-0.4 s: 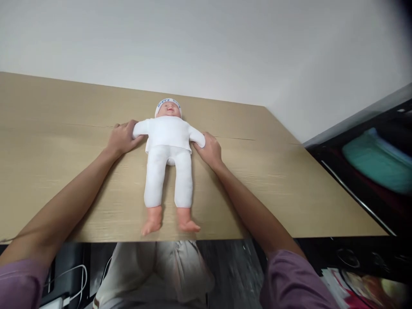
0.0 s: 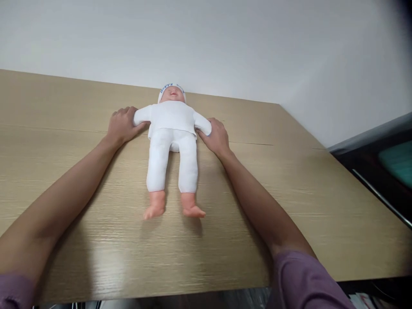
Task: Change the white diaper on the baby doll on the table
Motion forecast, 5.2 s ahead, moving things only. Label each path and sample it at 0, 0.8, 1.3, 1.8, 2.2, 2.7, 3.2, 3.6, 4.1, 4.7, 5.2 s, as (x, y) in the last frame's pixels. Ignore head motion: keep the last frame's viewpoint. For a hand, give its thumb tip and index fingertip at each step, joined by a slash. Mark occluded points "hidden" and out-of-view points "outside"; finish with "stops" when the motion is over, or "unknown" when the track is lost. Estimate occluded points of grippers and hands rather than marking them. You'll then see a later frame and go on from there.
baby doll in white outfit: (173, 126) (171, 130) (171, 130) (171, 130) (171, 130) (171, 130) (171, 130) (171, 130) (172, 129) (170, 109) (164, 101)
white diaper: outside outside outside outside outside outside outside (171, 299) (172, 287) (170, 213) (170, 199)
left hand: (147, 122)/(137, 114) (131, 143)/(127, 127) outside unknown
right hand: (197, 129)/(204, 124) (219, 154)/(225, 137) (205, 299)/(209, 280) outside outside outside (152, 270)/(156, 225) (152, 266)/(156, 222) (152, 265)/(158, 222) (160, 174)/(159, 156) unknown

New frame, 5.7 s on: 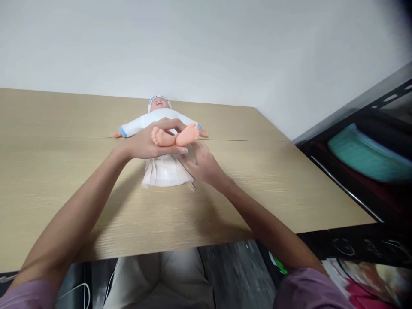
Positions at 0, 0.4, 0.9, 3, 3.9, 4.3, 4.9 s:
baby doll in white outfit: (162, 118) (162, 130) (162, 133) (165, 141) stops
white diaper: (167, 170) (167, 170) (167, 170) (168, 155) (167, 157) (173, 159) (169, 163)
left hand: (188, 152)/(189, 137) (160, 165)/(160, 151) (131, 183)/(149, 174) (158, 133)/(156, 138) (143, 150)/(142, 143) (163, 139)/(166, 135) (188, 158)/(184, 143)
right hand: (179, 153)/(179, 140) (188, 163)/(178, 153) (194, 176)/(180, 172) (176, 137)/(180, 146) (194, 156)/(188, 148) (193, 154)/(196, 155) (196, 145)/(199, 153)

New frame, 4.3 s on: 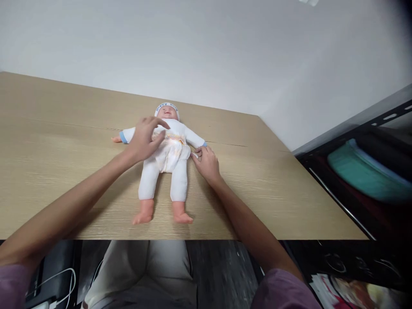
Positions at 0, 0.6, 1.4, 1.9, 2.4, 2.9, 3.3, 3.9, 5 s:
white diaper: (172, 154) (168, 158) (170, 158) (162, 155) (162, 159) (162, 158) (162, 158) (164, 156) (166, 153)
left hand: (164, 133)/(167, 130) (186, 155)/(184, 141) (180, 148)/(180, 125) (141, 151)/(136, 147) (143, 138)/(137, 147) (149, 131)/(144, 131) (154, 139)/(150, 136) (156, 145)/(165, 138) (161, 166)/(156, 169)
right hand: (192, 153)/(195, 154) (195, 144)/(198, 152) (182, 156)/(176, 141) (164, 148)/(162, 142) (146, 149)/(146, 130) (154, 138)/(148, 129) (154, 139)/(150, 134) (169, 133)/(162, 122) (168, 174)/(170, 172)

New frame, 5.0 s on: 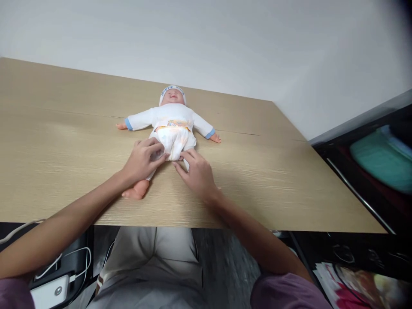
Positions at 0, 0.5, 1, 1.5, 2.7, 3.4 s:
baby doll in white outfit: (173, 121) (173, 121) (173, 121) (173, 121) (172, 124) outside
white diaper: (173, 141) (174, 142) (172, 143) (172, 143) (173, 146) outside
left hand: (167, 154)/(162, 158) (168, 156)/(161, 157) (168, 153)/(151, 144) (170, 152)/(167, 150) (151, 125)/(143, 122) outside
right hand: (175, 163)/(176, 161) (173, 166)/(175, 159) (180, 156)/(191, 151) (178, 157)/(181, 159) (195, 128)/(199, 125) (224, 268)/(205, 252)

